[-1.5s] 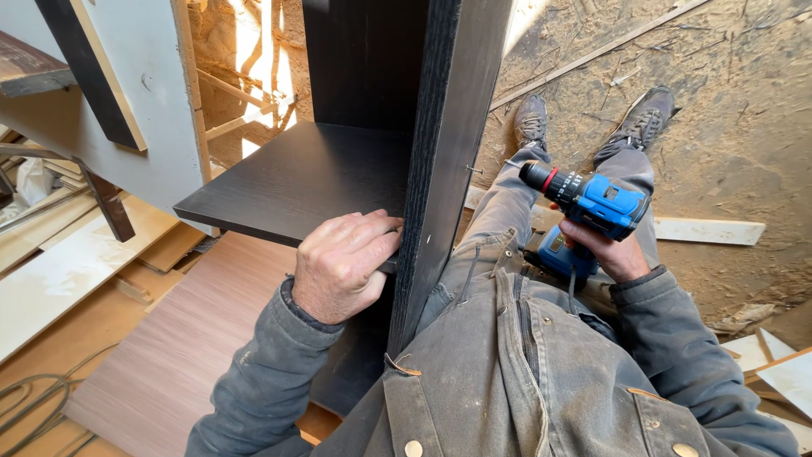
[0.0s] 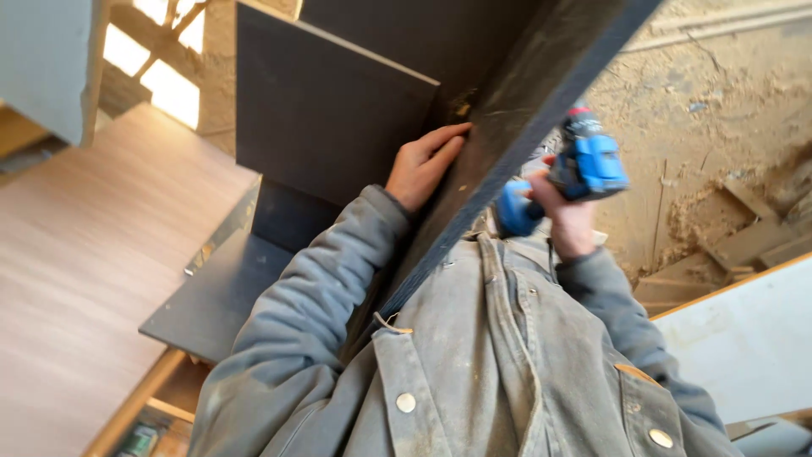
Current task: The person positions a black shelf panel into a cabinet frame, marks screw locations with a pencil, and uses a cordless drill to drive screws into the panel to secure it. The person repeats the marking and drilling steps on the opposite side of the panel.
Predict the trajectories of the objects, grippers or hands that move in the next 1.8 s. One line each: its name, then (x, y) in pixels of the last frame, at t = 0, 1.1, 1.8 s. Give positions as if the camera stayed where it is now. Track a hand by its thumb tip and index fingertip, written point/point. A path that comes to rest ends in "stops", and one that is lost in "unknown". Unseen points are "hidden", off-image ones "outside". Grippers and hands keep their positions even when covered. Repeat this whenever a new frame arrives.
blue cordless drill: (577, 165) (537, 138) (762, 219)
left hand: (458, 145)/(466, 129) (451, 132)/(450, 113) (646, 235)/(648, 184)
right hand: (536, 179)/(547, 162) (501, 143)/(510, 133) (679, 219)/(699, 206)

